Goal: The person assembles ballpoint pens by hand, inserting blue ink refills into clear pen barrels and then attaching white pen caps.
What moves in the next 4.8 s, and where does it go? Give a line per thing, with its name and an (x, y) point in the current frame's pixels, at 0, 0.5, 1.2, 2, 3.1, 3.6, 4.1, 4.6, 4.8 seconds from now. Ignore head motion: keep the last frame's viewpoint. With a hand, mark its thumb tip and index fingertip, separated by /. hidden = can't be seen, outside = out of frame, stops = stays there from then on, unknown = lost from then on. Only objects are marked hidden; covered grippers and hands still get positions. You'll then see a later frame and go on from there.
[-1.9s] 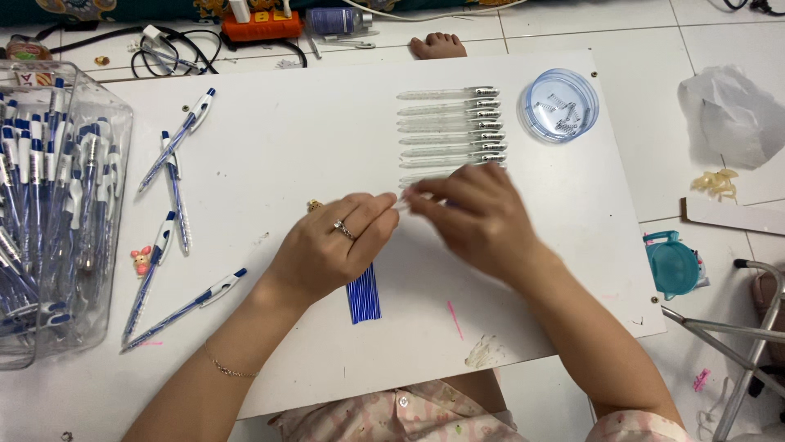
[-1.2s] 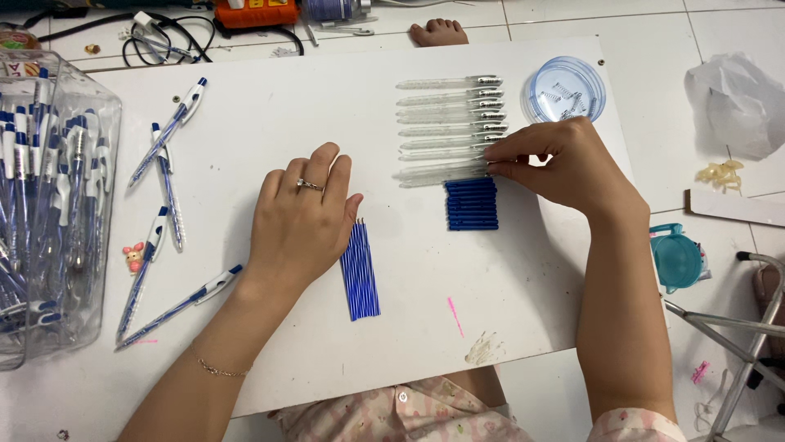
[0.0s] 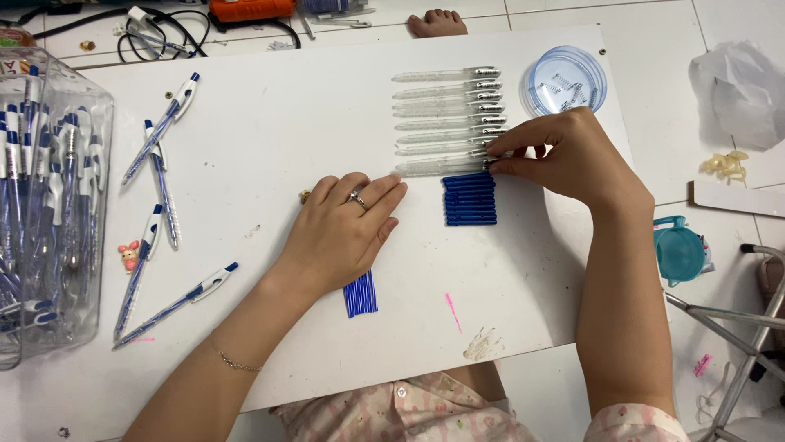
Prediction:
clear ballpoint pen with white clip: (177, 304) (148, 326) (133, 337) (270, 303) (337, 240) (377, 251) (337, 233) (326, 216) (326, 216)
blue plastic pen plunger: hidden hidden hidden hidden hidden hidden (420, 202) (442, 247) (447, 257)
left hand: (395, 218)/(402, 191) (268, 278)/(250, 260) (193, 287)/(218, 282) (345, 238)/(376, 218) (390, 265)/(417, 285) (376, 247)/(399, 269) (333, 210)/(392, 197) (321, 193)/(364, 187) (319, 192)/(364, 187)
right hand: (501, 171)/(491, 154) (504, 149)/(508, 142) (500, 226)/(494, 226) (508, 205)/(503, 203) (418, 227)/(413, 239) (423, 229)/(406, 233) (434, 205)/(427, 192) (455, 244)/(453, 248) (472, 257)/(476, 271)

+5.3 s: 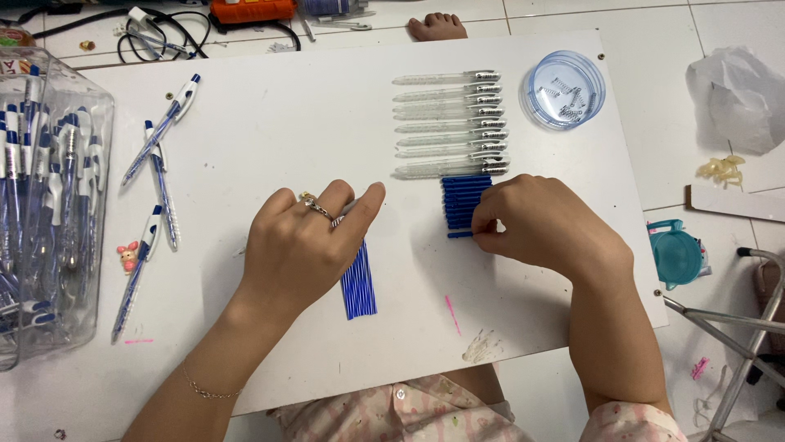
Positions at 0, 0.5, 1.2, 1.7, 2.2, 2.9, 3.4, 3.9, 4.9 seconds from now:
clear ballpoint pen with white clip: (343, 211) (347, 213) (318, 221) (236, 194) (250, 197) (252, 195) (252, 195) (258, 195) (320, 205)
blue ink refill: hidden hidden (431, 226) (444, 192) (394, 253) (360, 253) (348, 263) (343, 267) (374, 275)
left hand: (328, 194)/(371, 192) (331, 198)/(378, 190) (371, 212)/(404, 218) (278, 168)/(327, 170) (312, 169)/(345, 175) (317, 169)/(343, 174) (305, 170)/(342, 174) (308, 173)/(345, 176) (381, 221)/(396, 210)
right hand: (493, 233)/(491, 244) (494, 228)/(493, 243) (412, 226)/(404, 227) (468, 197)/(476, 200) (401, 253)/(388, 248) (390, 259)/(395, 255) (376, 270)/(371, 258) (371, 270)/(366, 257) (404, 198)/(396, 222)

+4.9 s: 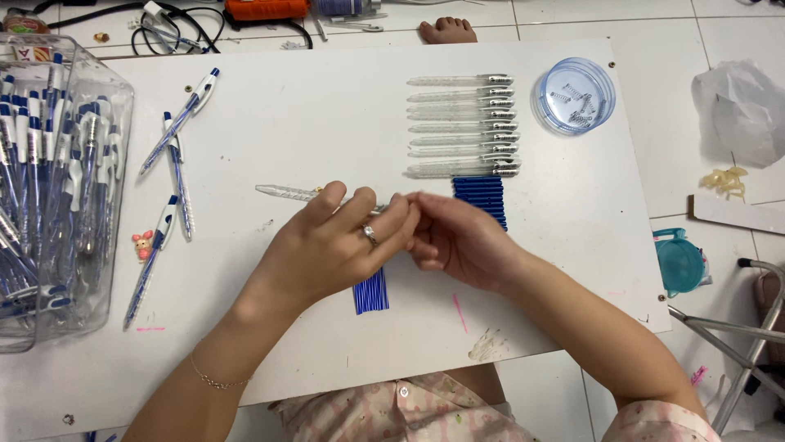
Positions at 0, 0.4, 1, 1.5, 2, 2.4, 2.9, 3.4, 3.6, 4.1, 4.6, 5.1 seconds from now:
clear ballpoint pen with white clip: (337, 200) (332, 196) (386, 205) (464, 134) (465, 143) (463, 144) (463, 149) (465, 151) (465, 152) (465, 148) (471, 134) (475, 115)
clear ballpoint pen with white clip: (179, 120) (179, 120) (179, 120) (179, 120) (170, 117) (160, 117) (160, 118) (165, 121) (166, 121) (165, 120) (166, 125) (187, 104)
left hand: (396, 218)/(411, 207) (381, 182)/(380, 192) (393, 198)/(399, 201) (336, 158)/(315, 130) (187, 192)/(166, 150) (176, 179)/(163, 148) (174, 179)/(163, 146) (173, 178)/(155, 146) (176, 179)/(154, 145) (180, 180)/(160, 146) (181, 180)/(153, 151) (190, 116)/(185, 129)
right hand: (418, 197)/(409, 220) (552, 129)/(531, 103) (424, 207)/(422, 174) (494, 130)/(487, 121) (509, 146)/(497, 134) (513, 143)/(494, 133) (517, 139)/(499, 132) (535, 162)/(513, 152) (530, 162)/(508, 152) (528, 153)/(513, 147) (533, 125)/(523, 119) (537, 112)/(524, 106)

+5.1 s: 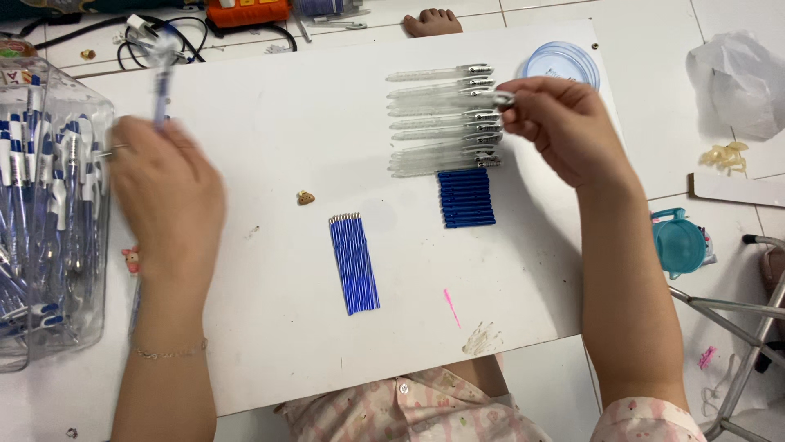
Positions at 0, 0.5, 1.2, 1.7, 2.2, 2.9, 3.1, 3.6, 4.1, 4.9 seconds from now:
clear ballpoint pen with white clip: (451, 104) (393, 172) (443, 150) (442, 150) (442, 149) (435, 151) stops
clear ballpoint pen with white clip: (159, 113) (296, 152) (344, 153) (340, 148) (345, 144) (376, 186) (373, 190) (364, 196) (329, 167) (343, 175)
blue plastic pen plunger: hidden hidden hidden hidden hidden (446, 159) (443, 169) (477, 150) (458, 177) (459, 174)
left hand: (164, 125)/(162, 139) (350, 179)/(319, 199) (378, 186)/(358, 192) (372, 181)/(350, 187) (377, 176)/(358, 181) (364, 190)/(362, 193) (360, 190)/(361, 199) (353, 197)/(370, 214) (320, 180)/(342, 145) (334, 180)/(351, 161)
right hand: (516, 97)/(502, 92) (432, 167)/(426, 160) (491, 135)/(490, 126) (491, 137)/(491, 125) (487, 139)/(490, 124) (448, 164)/(442, 150) (441, 170)/(436, 164) (507, 127)/(501, 128) (473, 194)/(466, 178) (480, 184)/(470, 173)

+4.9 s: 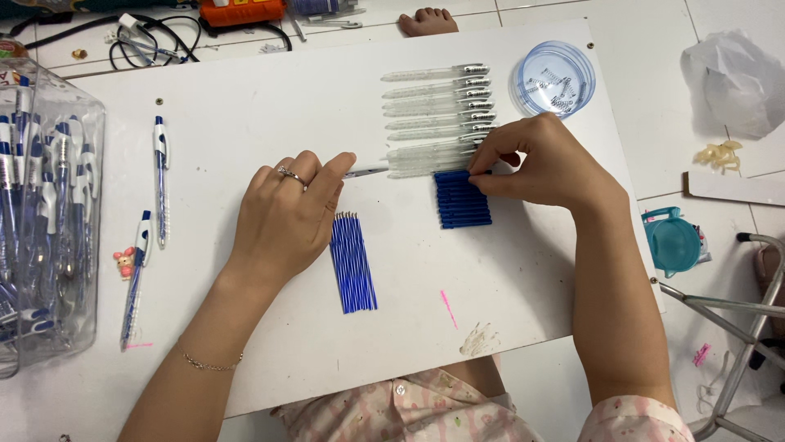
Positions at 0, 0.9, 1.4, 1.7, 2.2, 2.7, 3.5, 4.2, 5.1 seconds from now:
clear ballpoint pen with white clip: (343, 176) (347, 181) (342, 204) (328, 203) (308, 204) (257, 180) (252, 172) (258, 174) (314, 205)
blue ink refill: hidden hidden hidden hidden (392, 203) (464, 138) (358, 230) (352, 270) (356, 280)
left hand: (334, 180)/(351, 162) (339, 185)/(353, 166) (381, 215)/(400, 201) (364, 198)/(416, 193) (363, 195)/(387, 195) (266, 183)/(346, 163) (265, 171)/(334, 148) (266, 173)/(337, 150) (348, 210)/(385, 209)
right hand: (479, 184)/(469, 173) (476, 185)/(467, 177) (404, 234)/(400, 221) (406, 215)/(404, 227) (400, 212)/(381, 206) (544, 129)/(534, 131) (389, 239)/(367, 229) (374, 277)/(367, 269) (404, 192)/(377, 203)

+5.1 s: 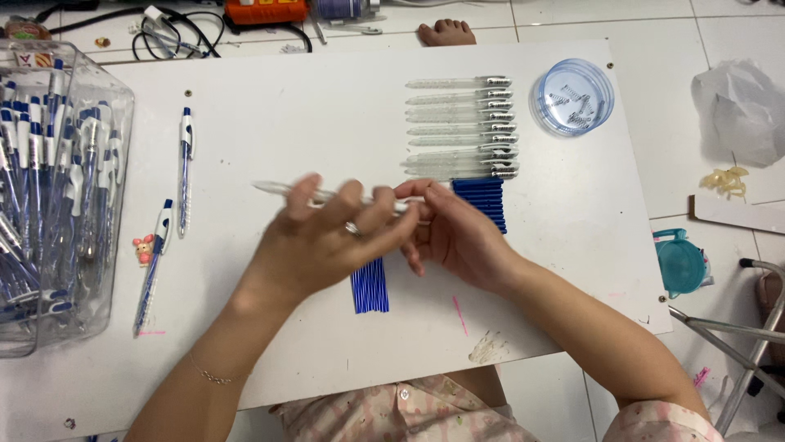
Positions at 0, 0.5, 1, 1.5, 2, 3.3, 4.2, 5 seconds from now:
clear ballpoint pen with white clip: (337, 196) (390, 187) (402, 195) (398, 182) (392, 194) (458, 136) stops
clear ballpoint pen with white clip: (184, 172) (184, 172) (184, 172) (184, 172) (184, 172) (185, 147) (292, 145) (380, 141)
left hand: (370, 203)/(407, 205) (367, 179)/(386, 185) (381, 198)/(401, 187) (373, 186)/(382, 186) (377, 187)/(377, 199) (217, 196)/(191, 142) (297, 152)/(288, 148) (391, 138)/(396, 140)
right hand: (425, 189)/(397, 199) (574, 91)/(567, 80) (434, 199)/(423, 178) (444, 183)/(445, 163) (452, 221)/(437, 179) (506, 126)/(506, 122) (532, 116)/(529, 117) (525, 133)/(524, 128)

